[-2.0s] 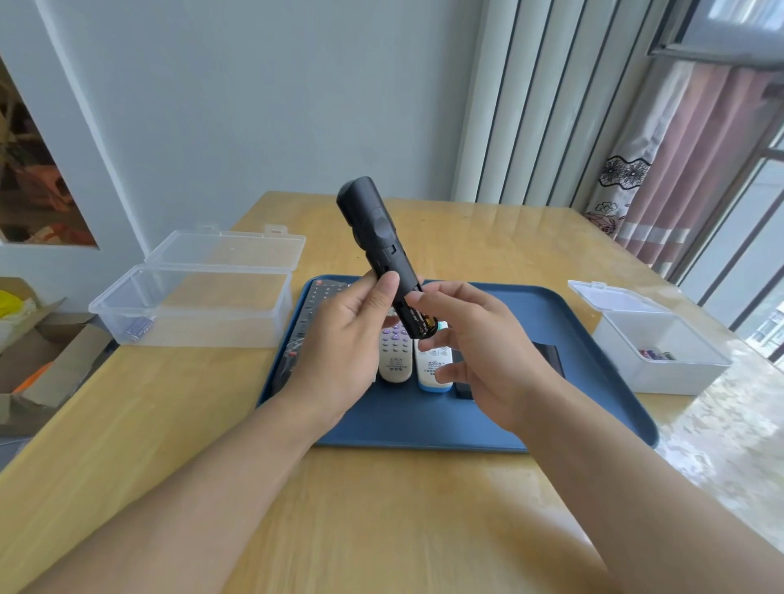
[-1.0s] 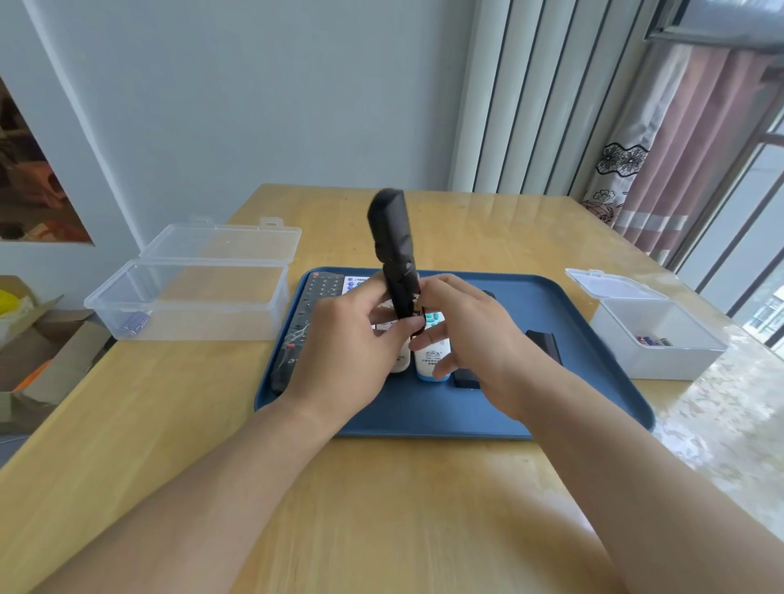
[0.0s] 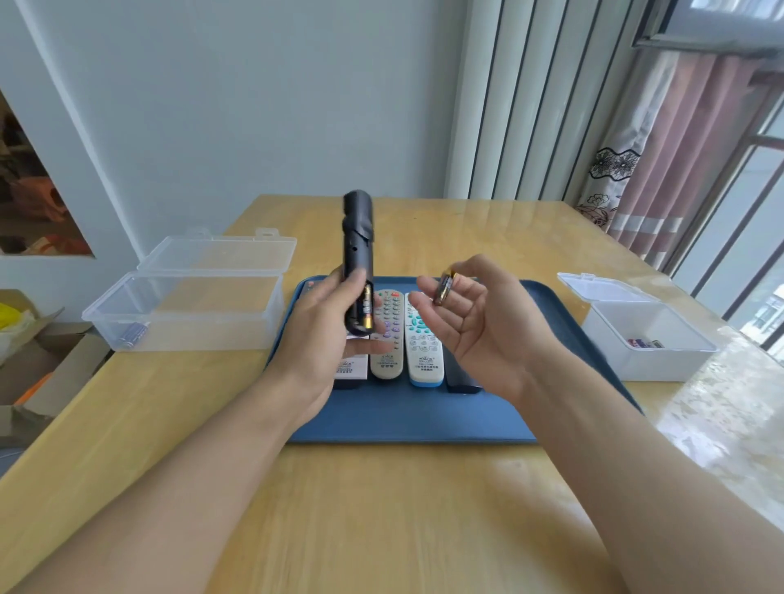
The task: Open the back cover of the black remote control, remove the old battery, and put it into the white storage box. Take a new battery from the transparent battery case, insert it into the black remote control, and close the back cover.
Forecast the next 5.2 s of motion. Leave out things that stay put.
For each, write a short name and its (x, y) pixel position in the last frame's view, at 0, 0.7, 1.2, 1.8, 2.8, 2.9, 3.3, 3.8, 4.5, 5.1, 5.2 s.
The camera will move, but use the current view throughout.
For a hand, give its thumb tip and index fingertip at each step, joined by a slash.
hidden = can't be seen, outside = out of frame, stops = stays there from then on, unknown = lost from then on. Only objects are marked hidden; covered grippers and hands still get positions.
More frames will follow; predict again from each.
black remote control: (358, 261) (394, 278) (397, 281) (383, 278) (392, 280) (387, 277) (386, 281) (386, 278) (300, 231) (43, 249) (46, 253)
black and gold battery: (443, 289) hidden hidden (411, 355) hidden hidden hidden hidden hidden hidden hidden
black and gold battery: (368, 307) (376, 312) (382, 315) (374, 318) (528, 269) (541, 265) hidden hidden hidden hidden hidden
left hand: (362, 272)/(380, 285) (367, 274)/(402, 306) (372, 279)/(399, 316) (364, 278)/(404, 302) (371, 273)/(408, 300) (368, 273)/(404, 298) (368, 272)/(404, 297) (365, 272)/(400, 294) (292, 242)/(320, 250) (40, 267)/(79, 268) (36, 269)/(80, 269)
right hand: (447, 270)/(438, 279) (367, 335)/(356, 321) (373, 337)/(360, 335) (374, 337)/(358, 330) (488, 251)/(488, 263) (531, 279)/(521, 283) (637, 317)/(636, 324) (643, 345)/(632, 332) (500, 231)/(508, 240) (181, 303)/(154, 308) (173, 305)/(130, 323)

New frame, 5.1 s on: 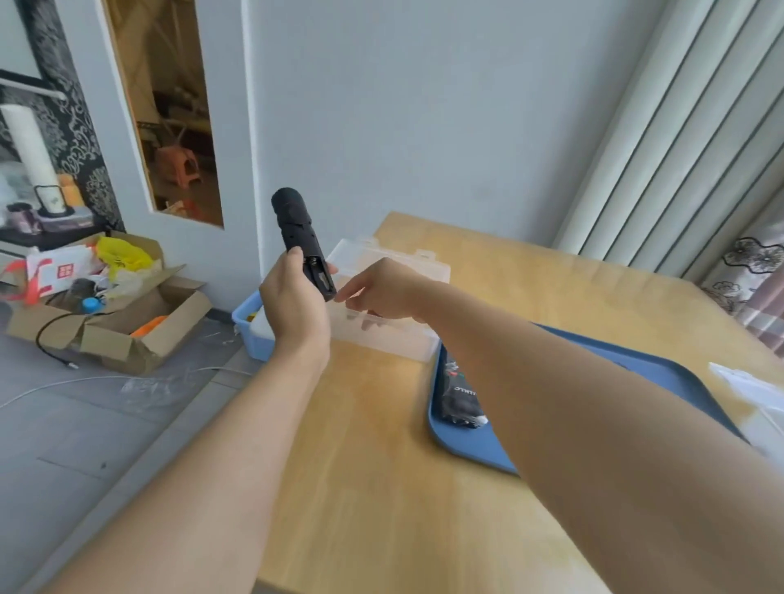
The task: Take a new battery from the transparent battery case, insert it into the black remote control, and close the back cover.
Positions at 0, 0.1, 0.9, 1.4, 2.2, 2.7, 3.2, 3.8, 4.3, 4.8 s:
black remote control: (303, 242) (301, 246) (310, 249) (361, 254) (562, 316) (582, 337) (585, 339) (561, 331) (526, 312) (537, 318)
purple battery: hidden hidden hidden (467, 270) (625, 346) (600, 368) (579, 387) (560, 381) (547, 360) (569, 364)
purple battery: hidden hidden hidden (475, 261) (589, 330) (676, 382) (659, 382) (666, 373) (623, 356) (603, 354)
transparent battery case: (377, 318) (377, 318) (379, 320) (389, 300) stops
left hand: (294, 255)/(323, 263) (289, 256)/(319, 264) (303, 258)/(337, 270) (348, 263)/(377, 282) (564, 324)/(580, 336) (573, 348)/(601, 359) (582, 355)/(600, 380) (567, 351)/(585, 352) (540, 335)/(549, 327) (558, 346)/(562, 334)
right hand: (361, 304)/(338, 303) (355, 304)/(319, 310) (354, 308)/(353, 307) (466, 272)/(455, 279) (637, 350)/(625, 352) (598, 371)/(619, 363) (572, 385)/(615, 355) (598, 363)/(617, 349) (616, 358)/(615, 336) (601, 361)/(593, 342)

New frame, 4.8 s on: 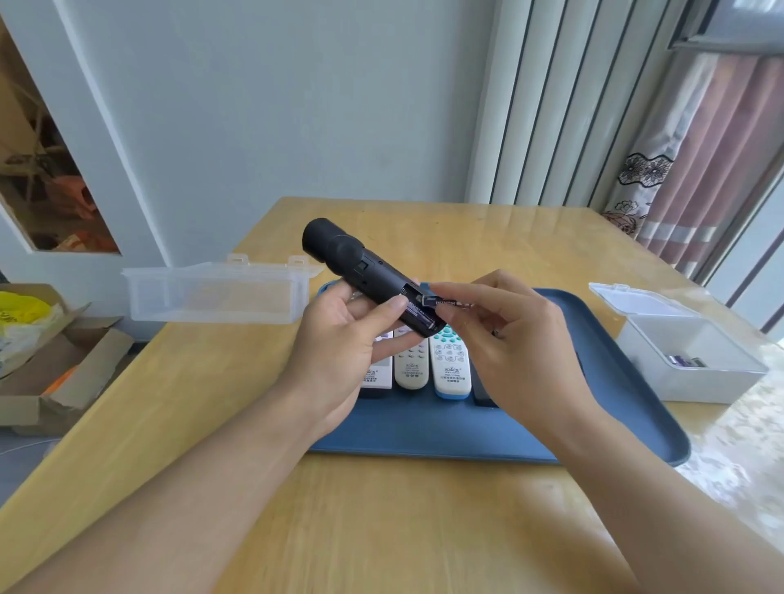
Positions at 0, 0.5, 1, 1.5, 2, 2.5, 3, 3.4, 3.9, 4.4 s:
black remote control: (374, 277) (372, 277) (371, 277) (358, 277) (365, 281) (363, 286) (362, 288) (363, 287) (412, 295) (377, 282)
black remote back cover: (576, 368) (576, 368) (576, 368) (573, 375) (572, 381) (570, 385) (548, 354) (552, 320) (445, 319) (412, 304)
purple battery: (418, 320) (412, 319) (410, 321) (407, 323) (412, 330) (405, 330) (400, 316) (404, 317) hidden hidden
purple battery: (441, 301) (425, 307) (425, 310) (416, 310) (420, 315) (413, 322) (406, 307) (411, 308) hidden hidden
left hand: (400, 303)/(406, 288) (409, 305)/(407, 289) (412, 311)/(405, 291) (401, 304)/(394, 288) (403, 312)/(397, 292) (400, 310)/(392, 295) (368, 290)/(383, 282) (360, 285)/(386, 282) (410, 304)/(446, 310) (388, 286)/(411, 282)
right hand: (444, 309)/(426, 290) (427, 323)/(437, 307) (413, 331)/(451, 333) (424, 318)/(441, 316) (426, 319)/(445, 324) (546, 375)/(591, 370) (577, 360)/(585, 366) (551, 321)/(578, 334) (414, 317)/(425, 292) (433, 300)/(442, 280)

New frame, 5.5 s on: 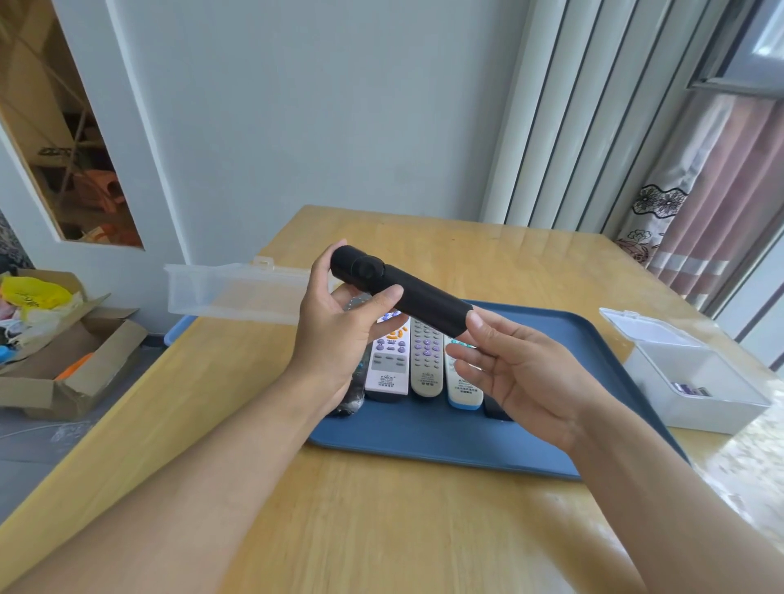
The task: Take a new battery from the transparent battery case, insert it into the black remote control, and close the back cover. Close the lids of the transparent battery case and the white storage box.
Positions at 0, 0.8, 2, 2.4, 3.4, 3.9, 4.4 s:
black remote control: (402, 291) (433, 314) (554, 370) (553, 356) stops
black remote back cover: (431, 305) (459, 338) hidden hidden hidden hidden hidden
transparent battery case: (243, 293) (243, 293) (243, 293) (243, 293) (236, 301) (253, 315) (261, 311)
left hand: (398, 293)/(355, 242) (424, 316)/(393, 251) (441, 356)/(444, 327) (306, 293)/(297, 272) (247, 366)/(279, 334) (203, 283)/(222, 269) (248, 260)/(262, 238)
right hand: (468, 318)/(445, 312) (457, 318)/(425, 329) (578, 351)/(562, 344) (419, 310)/(415, 289) (293, 241)/(288, 269) (287, 297)/(280, 292) (375, 259)/(364, 248)

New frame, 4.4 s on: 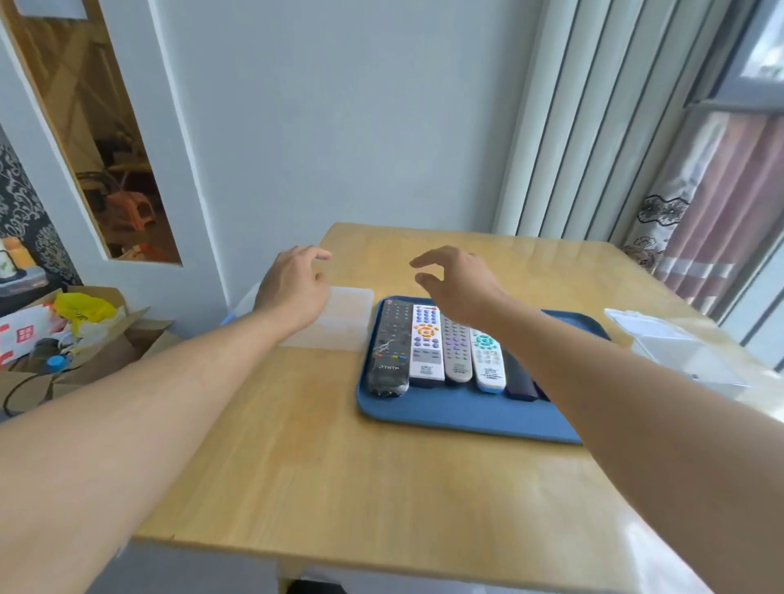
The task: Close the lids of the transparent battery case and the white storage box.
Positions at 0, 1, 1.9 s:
white storage box: (684, 361) (698, 367) (715, 376)
left hand: (317, 273)/(326, 255) (707, 396)/(616, 302) (702, 391)/(691, 340)
right hand: (421, 271)/(410, 262) (709, 334)/(697, 319) (741, 350)/(710, 335)

